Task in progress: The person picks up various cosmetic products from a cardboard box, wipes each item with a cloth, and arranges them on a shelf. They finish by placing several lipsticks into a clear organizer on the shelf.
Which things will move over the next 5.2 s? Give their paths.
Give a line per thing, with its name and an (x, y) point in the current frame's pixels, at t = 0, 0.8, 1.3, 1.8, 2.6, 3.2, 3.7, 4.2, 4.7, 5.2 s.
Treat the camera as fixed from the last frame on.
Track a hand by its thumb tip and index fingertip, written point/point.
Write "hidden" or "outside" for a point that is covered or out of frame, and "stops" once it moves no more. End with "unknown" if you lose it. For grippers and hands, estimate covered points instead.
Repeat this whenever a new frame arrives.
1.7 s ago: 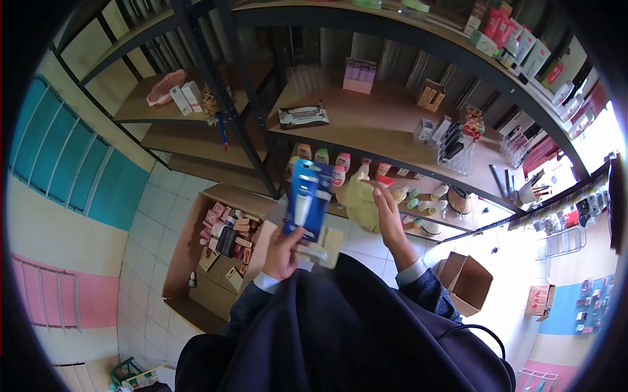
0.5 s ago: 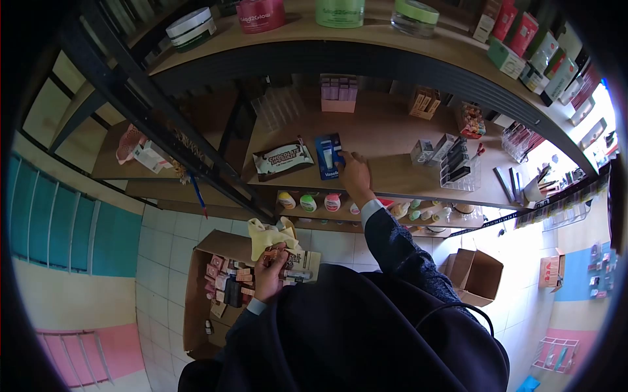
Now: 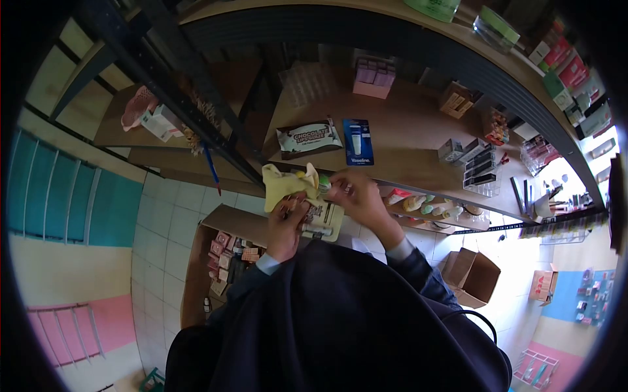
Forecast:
yellow cloth: (289, 186) (296, 194) (292, 231) (294, 242) (255, 262) (251, 274) (260, 286) (258, 296) (252, 283) (258, 274)
brown and cream lip balm card: (323, 220) (380, 162) (373, 143) (379, 142) hidden hidden hidden hidden hidden (377, 145)
brown and cream lip balm card: (251, 301) (251, 301) (251, 301) (251, 301) (246, 303) (242, 301) (229, 296) (238, 284) (238, 269) (228, 253)
orange and cream lip balm card: hidden hidden hidden hidden (217, 270) (217, 270) (217, 270) (217, 270) (215, 276) (202, 295)
orange and cream lip balm card: (218, 286) (218, 286) (218, 286) (218, 286) (218, 286) (218, 286) (218, 286) (221, 285) (218, 288) (197, 310)
left hand: (302, 206)/(302, 201) (305, 204)/(310, 203) (300, 240)/(302, 237) (310, 254)/(310, 246) (255, 309)/(244, 309) (245, 306)/(244, 306) (225, 306)/(223, 300) (220, 286)/(225, 290) (217, 286)/(217, 287) (192, 309)/(188, 301)
right hand: (338, 184)/(342, 166) (393, 171)/(396, 159) (384, 148)/(389, 138) (382, 162)/(386, 145) (247, 251)/(243, 257) (238, 267)/(239, 265) (246, 285)/(248, 279) (241, 288)/(249, 286) (240, 277)/(247, 274) (234, 259)/(234, 250)

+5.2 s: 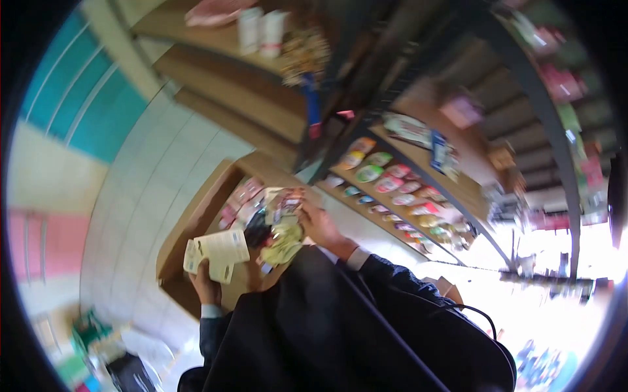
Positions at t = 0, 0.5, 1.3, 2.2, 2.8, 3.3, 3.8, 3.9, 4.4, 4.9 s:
brown and cream lip balm card: (285, 204) (396, 194) (467, 202) (448, 201) (448, 204) (444, 203) (448, 205) (445, 205) (440, 207) (451, 207)
orange and cream lip balm card: (225, 245) (404, 223) (458, 172) (460, 169) (458, 166) (458, 167) (467, 169) stops
orange and cream lip balm card: (208, 264) (369, 232) (433, 223) (417, 225) (418, 228) (416, 228) (419, 230) (417, 230) (411, 232) (421, 231)
left hand: (204, 261)/(199, 249) (372, 213)/(376, 206) (443, 228)/(435, 208) (423, 211)/(416, 205) (426, 215)/(417, 209) (422, 216)/(414, 210) (426, 217)/(418, 210) (423, 217)/(415, 211) (416, 219)/(409, 213) (428, 218)/(421, 211)
right hand: (297, 213)/(297, 203) (422, 218)/(435, 197) (459, 180)/(462, 177) (461, 180)/(466, 171) (459, 177)/(465, 168) (457, 178)/(463, 169) (438, 187)/(443, 173) (435, 187)/(439, 172) (438, 186)/(440, 171) (449, 191)/(457, 180)

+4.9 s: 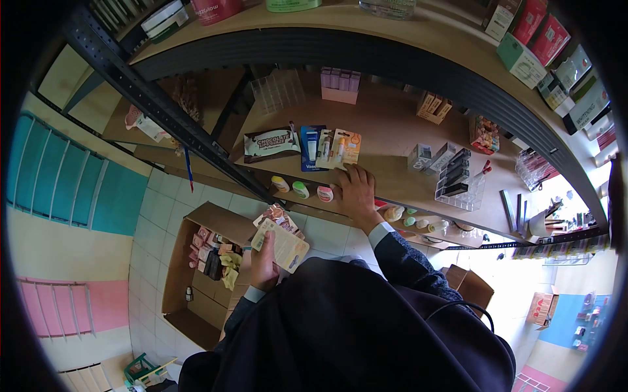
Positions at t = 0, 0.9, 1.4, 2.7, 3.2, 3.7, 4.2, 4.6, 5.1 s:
brown and cream lip balm card: (278, 217) (291, 198) (321, 194) (361, 155) (356, 153) stops
orange and cream lip balm card: (282, 246) (325, 223) (321, 224) (293, 228) (331, 197) (373, 159) stops
left hand: (269, 233)/(276, 225) (267, 208)/(284, 207) (317, 230)/(313, 222) (287, 232)/(284, 227) (321, 215)/(320, 210) (314, 231)/(316, 227) (305, 236)/(306, 233) (301, 238)/(302, 235) (295, 240)/(296, 237)
right hand: (335, 187)/(340, 170) (346, 212)/(348, 209) (338, 216)/(339, 212) (365, 160)/(372, 144) (336, 218)/(341, 203) (374, 170)/(382, 156) stops

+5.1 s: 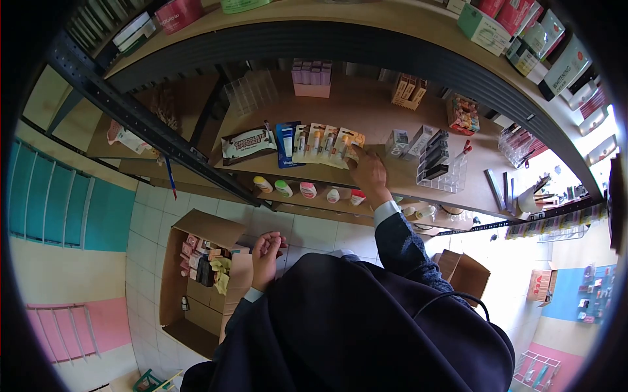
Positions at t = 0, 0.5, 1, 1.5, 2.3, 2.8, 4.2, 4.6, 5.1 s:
orange micellar water bottle: hidden hidden (185, 273) (185, 273) (155, 278) (163, 256) (444, 17) hidden hidden
left hand: (277, 238)/(278, 234) (261, 245)/(266, 256) (209, 293)/(206, 292) (189, 278)/(183, 278) (144, 279)/(142, 273) (140, 251)/(151, 240) (386, 239)/(310, 60) (388, 198)/(344, 81) (206, 195)/(178, 152)
right hand: (351, 160)/(358, 147) (307, 207)/(313, 211) (232, 245)/(222, 241) (205, 271)/(198, 263) (174, 265)/(170, 257) (161, 278)/(172, 257) unknown

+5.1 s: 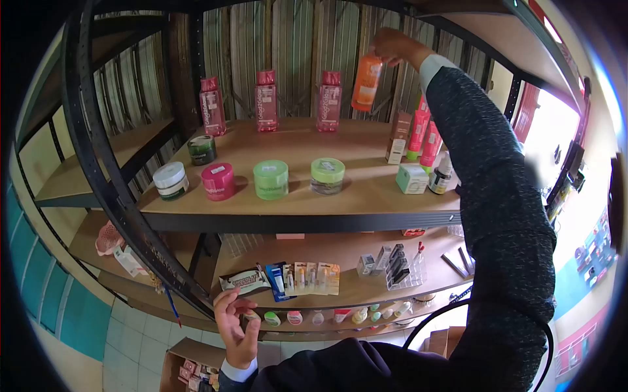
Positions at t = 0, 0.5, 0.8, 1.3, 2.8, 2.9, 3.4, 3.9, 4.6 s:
orange micellar water bottle: (367, 80) (384, 107) stops
pink tube with green cap: (431, 145) (431, 145) (431, 145) (431, 145) (431, 126) (439, 118) (538, 212) (540, 235) (543, 235)
slim brown and white carton: (398, 137) (398, 137) (398, 137) (398, 137) (398, 137) (398, 137) (398, 137) (382, 134) (377, 117)
left hand: (260, 322)/(233, 293) (225, 302)/(207, 280) (225, 302)/(207, 280) (229, 312)/(210, 290) (295, 325)/(272, 296) (305, 321)/(283, 287) (442, 128)/(437, 89) (382, 122)/(375, 107) (400, 122)/(384, 110)
right hand: (372, 51)/(368, 50) (392, 85)/(391, 85) (397, 83)/(396, 83) (397, 79)/(393, 73) (430, 139)/(427, 132) (445, 131)/(437, 117) (536, 243)/(531, 199) (536, 257)/(531, 223) (541, 238)/(531, 226)

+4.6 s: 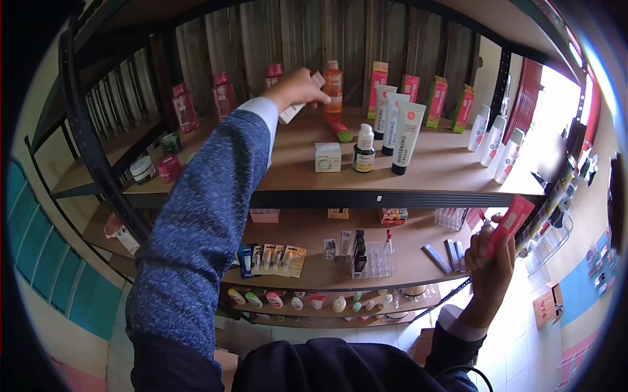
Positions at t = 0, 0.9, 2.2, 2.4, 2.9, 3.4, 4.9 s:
pink tube with green cap: (508, 227) (531, 264) (530, 237) (523, 239) (530, 251) (529, 257) (359, 21)
pink tube with green cap: (339, 128) (338, 97) (322, 115) stops
slim brown and white carton: (299, 100) (316, 111) (279, 119) (283, 116) (294, 107) hidden (189, 88)
left hand: (327, 102)/(314, 92) (341, 109)/(337, 105) (319, 101)/(298, 96) (341, 87)/(315, 86) (325, 100)/(319, 85) (331, 105)/(332, 91) (249, 91)/(228, 64)
right hand: (506, 232)/(493, 214) (525, 270)/(521, 255) (545, 245)/(526, 218) (538, 247)/(514, 218) (539, 258)/(523, 232) (536, 262)/(522, 239) (339, 5)/outside

